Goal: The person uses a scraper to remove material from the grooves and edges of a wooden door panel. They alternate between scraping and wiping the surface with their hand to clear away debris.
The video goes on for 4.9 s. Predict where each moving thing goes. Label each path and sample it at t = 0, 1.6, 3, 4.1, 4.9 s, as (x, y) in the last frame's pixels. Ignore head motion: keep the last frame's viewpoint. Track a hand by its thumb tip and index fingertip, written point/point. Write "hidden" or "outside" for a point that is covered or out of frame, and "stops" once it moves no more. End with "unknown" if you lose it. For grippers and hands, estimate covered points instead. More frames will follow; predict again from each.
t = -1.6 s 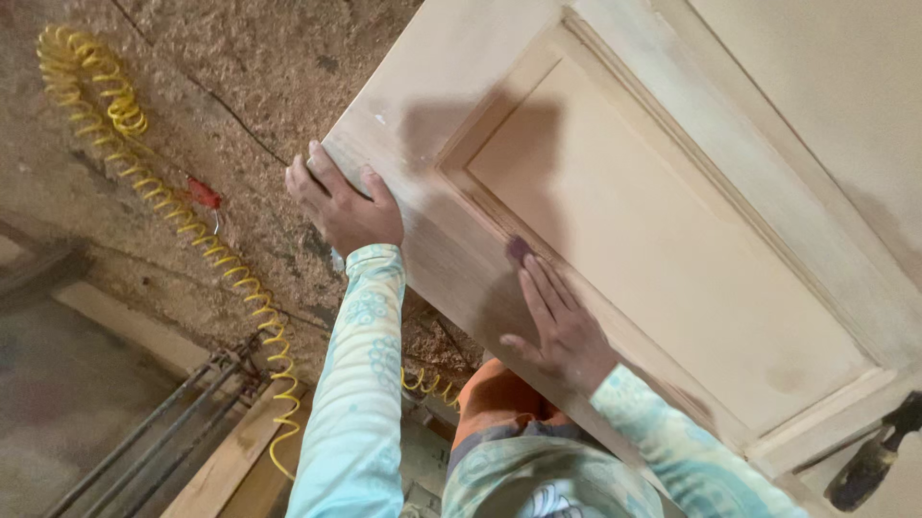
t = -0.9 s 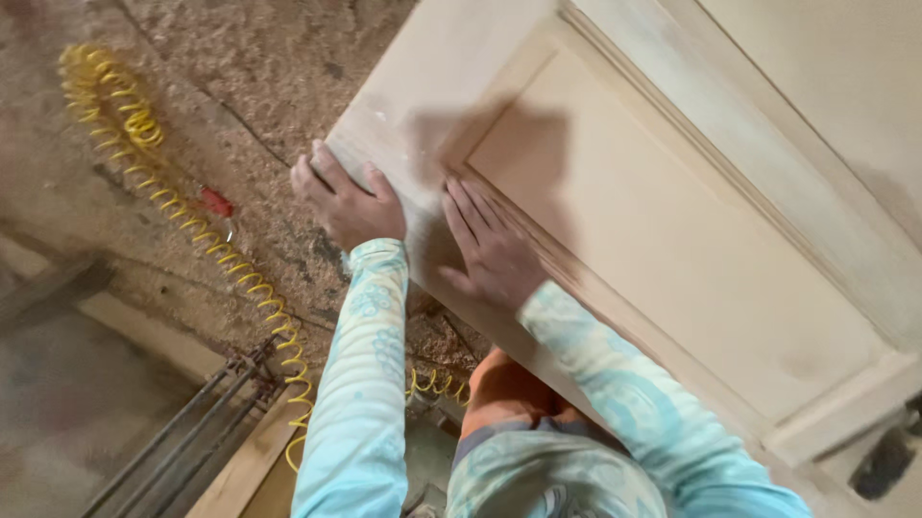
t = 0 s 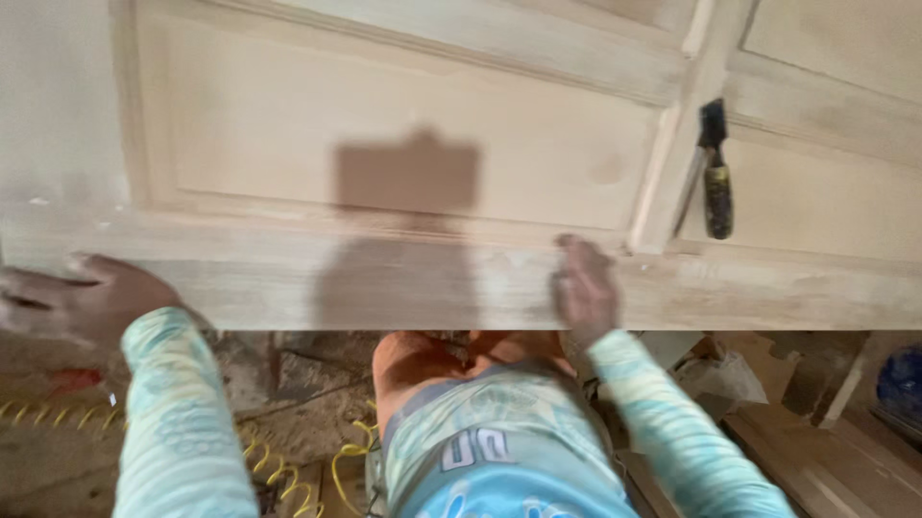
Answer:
chisel scraper with black and yellow handle: (715, 168) (715, 168) (687, 129) (629, 103) (620, 96)
folded maroon sandpaper: (566, 243) (571, 257) (569, 270) (566, 263) (564, 262)
left hand: (86, 268)/(7, 272) (227, 291)/(170, 277) (567, 249)/(552, 245) (567, 243)/(545, 237) (566, 244)/(543, 236)
right hand: (542, 273)/(548, 241) (601, 285)/(587, 262) (654, 157)/(630, 156) (601, 159)/(590, 165) (597, 157)/(595, 153)

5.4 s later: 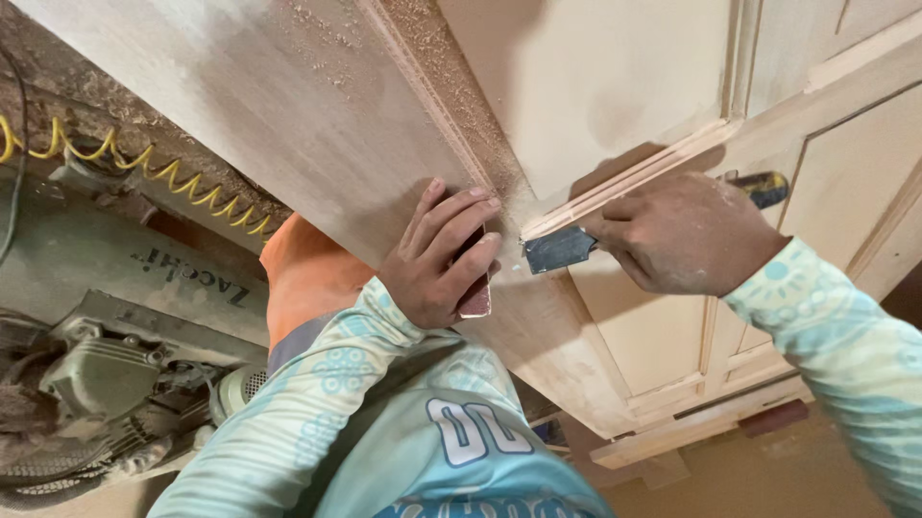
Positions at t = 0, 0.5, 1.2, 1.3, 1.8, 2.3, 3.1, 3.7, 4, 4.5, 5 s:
chisel scraper with black and yellow handle: (657, 220) (704, 169) (669, 172) (688, 165) (670, 179) (658, 192) (693, 211) (663, 219) (664, 227) (637, 294) (588, 315)
folded maroon sandpaper: (474, 285) (475, 281) (473, 281) (472, 280) (475, 281) (475, 285) (478, 286) (476, 285) (476, 282) (502, 265) (469, 266)
left hand: (495, 262)/(493, 235) (493, 258)/(494, 236) (489, 258)/(494, 231) (488, 262)/(493, 233) (490, 258)/(495, 229) (495, 262)/(496, 233) (495, 266)/(500, 236) (492, 262)/(500, 236) (489, 269)/(498, 239) (471, 271)/(500, 255) (448, 287)/(477, 269)
right hand: (619, 245)/(595, 224) (666, 214)/(632, 180) (632, 216)/(611, 180) (634, 215)/(608, 178) (620, 217)/(601, 184) (626, 229)/(601, 191) (657, 251)/(602, 210) (634, 257)/(582, 216) (629, 259)/(586, 221) (633, 286)/(659, 269) (593, 291)/(620, 288)

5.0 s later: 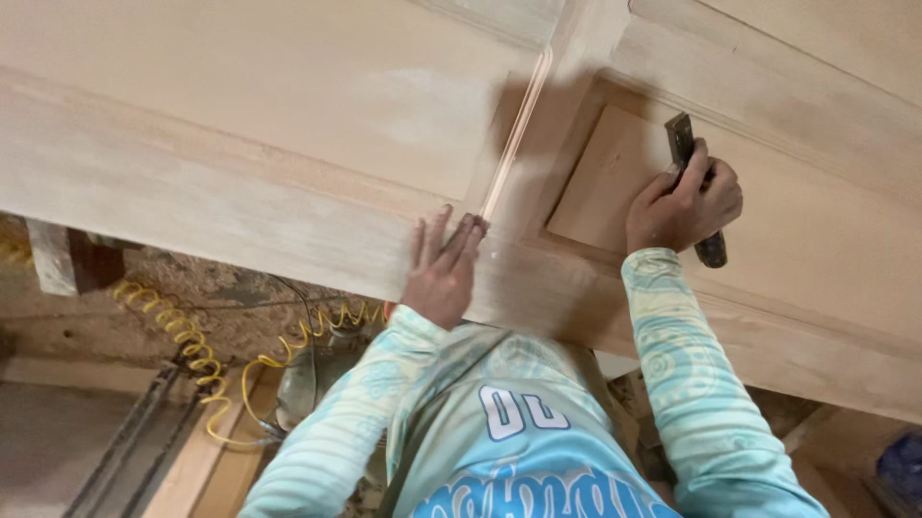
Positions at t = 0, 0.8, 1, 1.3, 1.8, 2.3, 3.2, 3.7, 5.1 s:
chisel scraper with black and yellow handle: (696, 190) (676, 195) (679, 168) (677, 173) (676, 181) (675, 166) (572, 176) (560, 164) (585, 173)
folded maroon sandpaper: (474, 226) (492, 178) (513, 57) (518, 59) (495, 146) (486, 121) (489, 85) (503, 86) (512, 97)
left hand: (474, 251)/(479, 223) (533, 216)/(496, 152) (548, 160)/(505, 93) (555, 159)/(508, 89) (535, 186)/(501, 117) (478, 175)/(489, 122) (455, 125)/(485, 77) (469, 124)/(497, 80) (472, 128)/(502, 89)
right hand: (671, 163)/(697, 133) (655, 166)/(681, 135) (658, 169)/(679, 137) (654, 162)/(677, 133) (655, 154)/(682, 124) (669, 140)/(687, 121) (574, 125)/(573, 125) (578, 92)/(583, 89) (587, 96)/(599, 98)

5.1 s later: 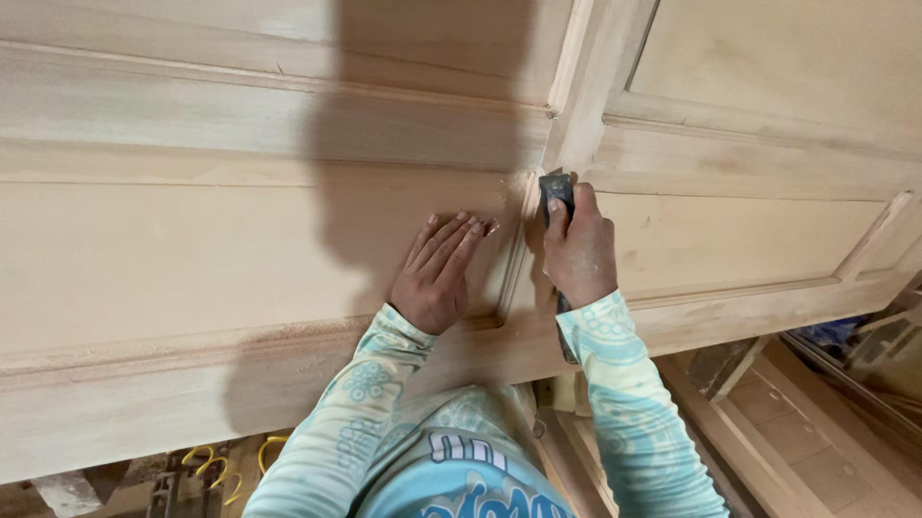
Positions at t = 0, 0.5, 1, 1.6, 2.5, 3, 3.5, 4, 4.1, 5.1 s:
chisel scraper with black and yellow handle: (563, 266) (564, 252) (588, 263) (607, 291) (592, 227) (519, 187) stops
folded maroon sandpaper: (487, 227) (484, 226) (489, 184) (520, 160) (397, 191) (328, 208) (219, 45) outside outside outside
left hand: (453, 259)/(477, 225) (448, 261)/(473, 223) (477, 231)/(484, 189) (514, 211)/(531, 164) (425, 258)/(431, 226) (288, 261)/(262, 234) unknown
right hand: (555, 204)/(565, 201) (549, 192)/(561, 184) (587, 206)/(593, 208) (614, 246)/(614, 251) (574, 189)/(586, 175) (322, 188)/(322, 187) (225, 72)/outside outside outside outside

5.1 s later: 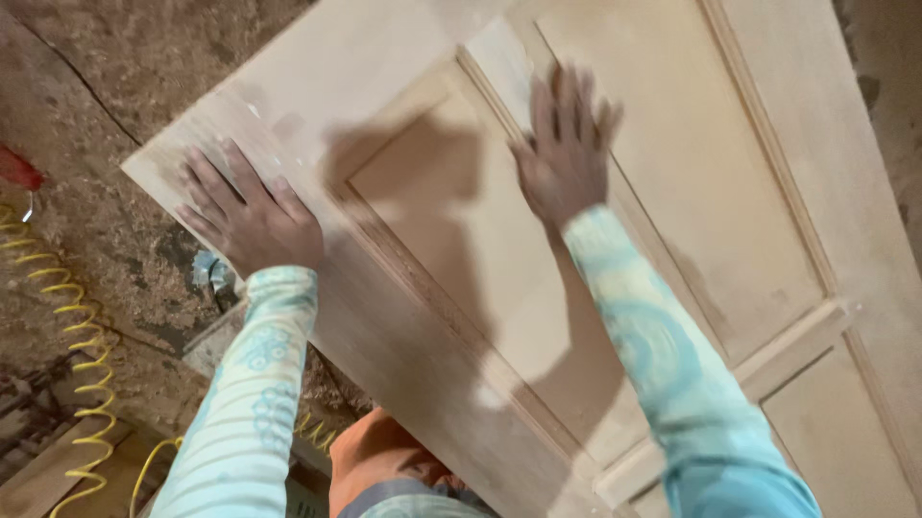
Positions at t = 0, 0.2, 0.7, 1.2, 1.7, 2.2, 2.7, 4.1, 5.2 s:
chisel scraper with black and yellow handle: outside outside outside outside outside outside outside (556, 122) (547, 116)
folded maroon sandpaper: (524, 141) (538, 147) (502, 88) (490, 86) (467, 31) (455, 11) (454, 178) (479, 245) (479, 245)
left hand: (277, 178)/(219, 137) (276, 180)/(215, 139) (283, 177)/(224, 138) (276, 162)/(211, 121) (257, 56)/(206, 28) (256, 53)/(210, 32) (239, 62)/(197, 42) (276, 47)/(233, 39) (268, 41)/(227, 34)
right hand: (510, 139)/(546, 73) (520, 146)/(557, 81) (488, 93)/(528, 20) (499, 107)/(526, 90) (485, 56)/(495, 47) (481, 50)/(490, 60) (462, 178)/(468, 172) (561, 169)/(576, 127) (547, 154)/(565, 116)

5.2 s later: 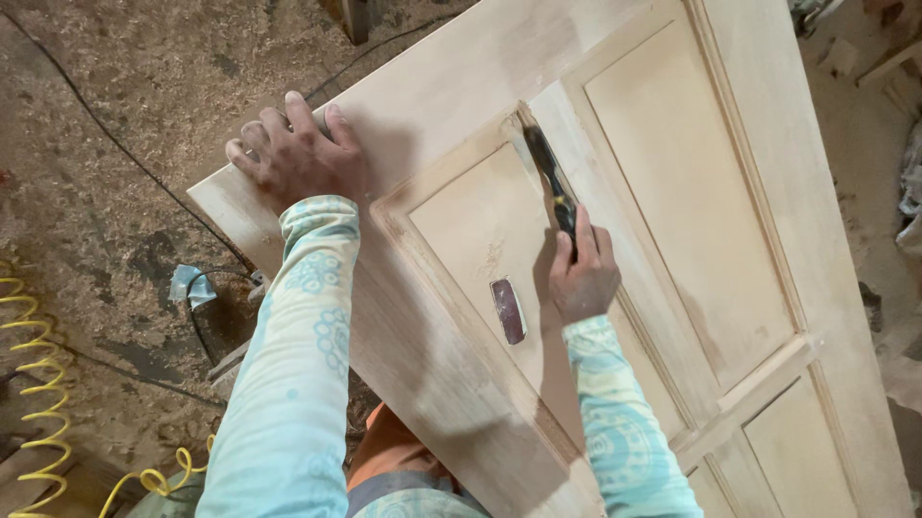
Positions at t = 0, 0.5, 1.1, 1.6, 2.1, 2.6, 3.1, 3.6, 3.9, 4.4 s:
chisel scraper with black and yellow handle: (558, 194) (554, 188) (562, 183) (578, 197) (573, 181) (581, 191) (578, 184) (576, 177) (573, 177) (573, 169)
right hand: (564, 231)/(582, 201) (555, 230)/(573, 198) (564, 227)/(580, 197) (580, 240)/(592, 215) (576, 230)/(592, 201) stops

